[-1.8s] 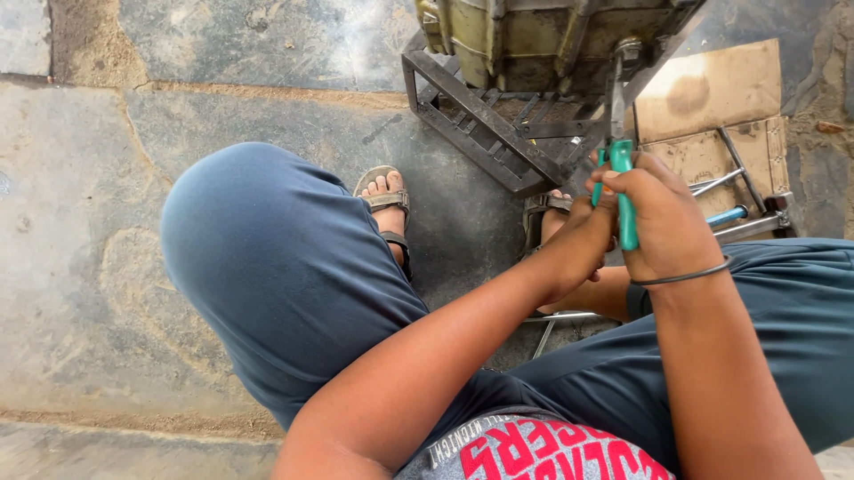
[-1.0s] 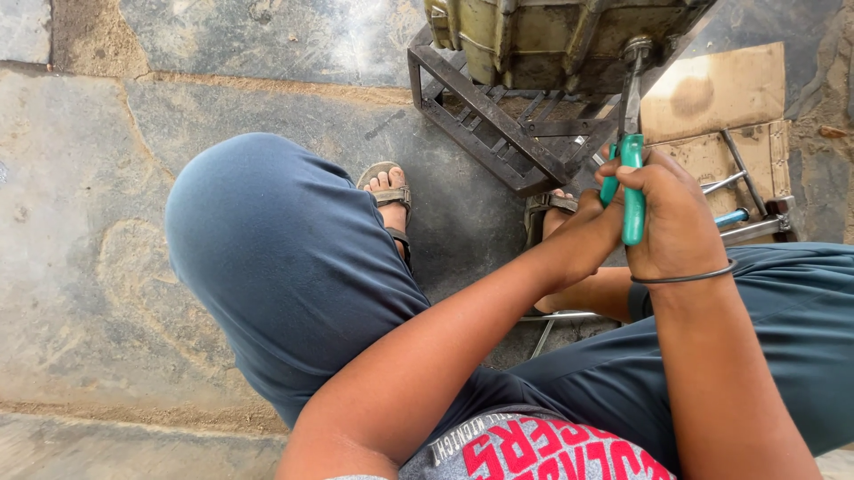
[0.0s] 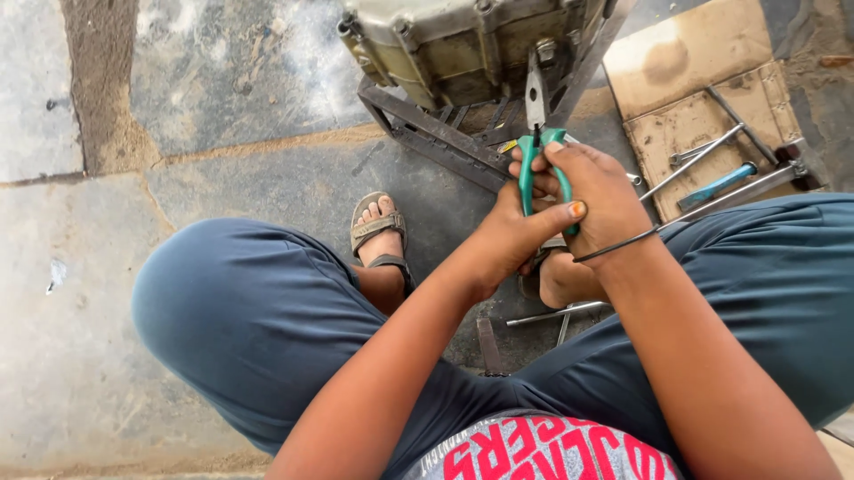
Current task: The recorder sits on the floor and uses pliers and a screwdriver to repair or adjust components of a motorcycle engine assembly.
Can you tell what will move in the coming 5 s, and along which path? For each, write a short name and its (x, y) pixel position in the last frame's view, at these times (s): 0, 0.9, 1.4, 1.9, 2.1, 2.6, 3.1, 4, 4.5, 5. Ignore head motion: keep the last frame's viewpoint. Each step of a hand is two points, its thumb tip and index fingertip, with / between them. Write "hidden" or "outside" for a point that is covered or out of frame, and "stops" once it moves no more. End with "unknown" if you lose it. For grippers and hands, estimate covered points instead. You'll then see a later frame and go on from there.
green-handled needle-nose pliers: (539, 136) (535, 149) (543, 143) (550, 138) (548, 139) (544, 139) (543, 139) (546, 133) (523, 146) (531, 140)
left hand: (580, 209)/(558, 188) (511, 198)/(500, 213) (508, 195)/(494, 191) (516, 203)/(497, 190) (517, 204)/(498, 190) (516, 207)/(496, 184) (517, 207)/(494, 181) (541, 155)/(564, 170) (535, 177)/(540, 181) (522, 169)/(519, 169)
right hand: (555, 147)/(547, 161) (550, 162)/(521, 169) (567, 156)/(541, 168) (569, 149)/(541, 161) (568, 148)/(538, 160) (565, 144)/(547, 166) (566, 141)/(548, 166) (571, 102)/(522, 142) (551, 111)/(523, 158) (563, 106)/(540, 163)

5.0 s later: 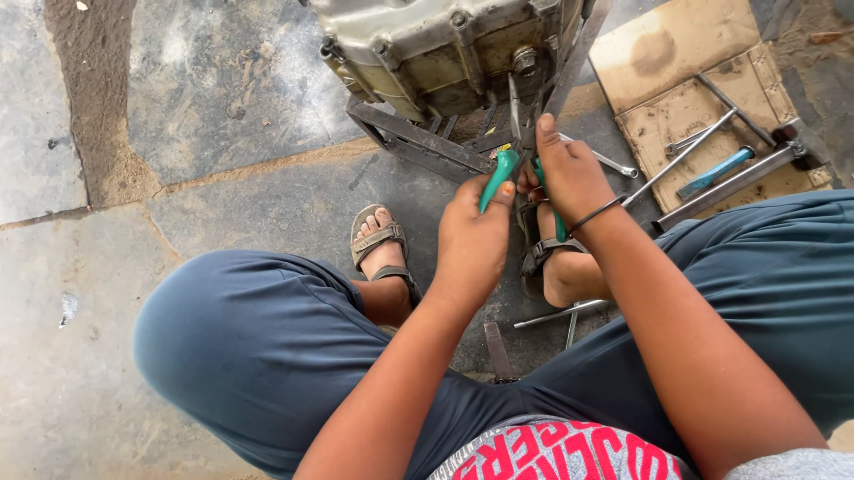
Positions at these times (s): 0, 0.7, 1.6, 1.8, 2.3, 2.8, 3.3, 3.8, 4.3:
green-handled needle-nose pliers: (520, 152) (524, 142) (521, 153) (491, 151) (530, 155) (524, 149) (534, 139) (524, 135) (537, 125)
left hand: (512, 183)/(511, 181) (515, 171)/(521, 168) (552, 169)/(530, 163) (537, 165)/(527, 176) (522, 194)/(502, 168) (504, 192)/(490, 163) (512, 185)/(500, 151) (510, 176)/(497, 142) (545, 175)/(541, 139)
right hand: (550, 115)/(534, 172) (547, 100)/(533, 162) (560, 92)/(524, 131) (551, 99)/(520, 138) (524, 164)/(530, 189) (533, 174)/(553, 169) (542, 164)/(553, 165) (538, 155)/(541, 162) (537, 151)/(519, 158)

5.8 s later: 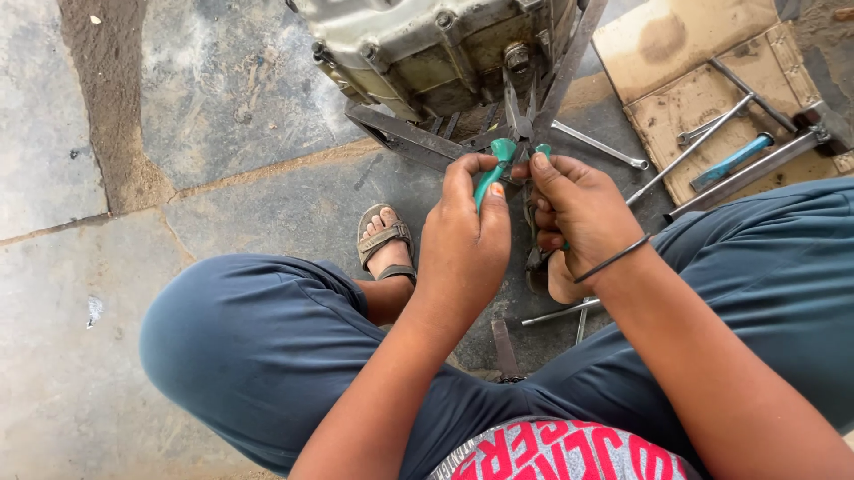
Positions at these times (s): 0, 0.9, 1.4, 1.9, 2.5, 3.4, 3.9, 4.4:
green-handled needle-nose pliers: (522, 145) (520, 144) (502, 149) (516, 173) (504, 151) (491, 144) (503, 135) (504, 146)
left hand: (493, 187)/(486, 160) (497, 166)/(534, 168) (509, 162)/(536, 179) (507, 202)/(486, 182) (486, 184)/(466, 167) (472, 157)/(476, 165) (501, 159)/(529, 174) (514, 184)/(533, 183)
right hand: (539, 158)/(521, 178) (536, 151)/(515, 168) (528, 145)/(497, 167) (510, 177)/(491, 190) (514, 159)/(474, 167) (506, 128)/(475, 162) (505, 107)/(490, 144) (511, 121)/(495, 143)

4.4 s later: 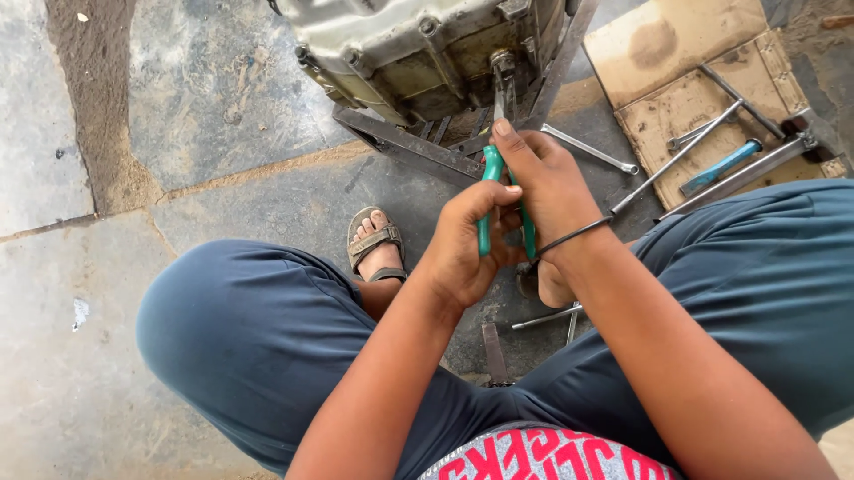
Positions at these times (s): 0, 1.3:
green-handled needle-nose pliers: (500, 151) (522, 144)
left hand: (510, 188)/(529, 187) (541, 152)/(546, 154)
right hand: (507, 126)/(492, 148) (529, 167)/(536, 159)

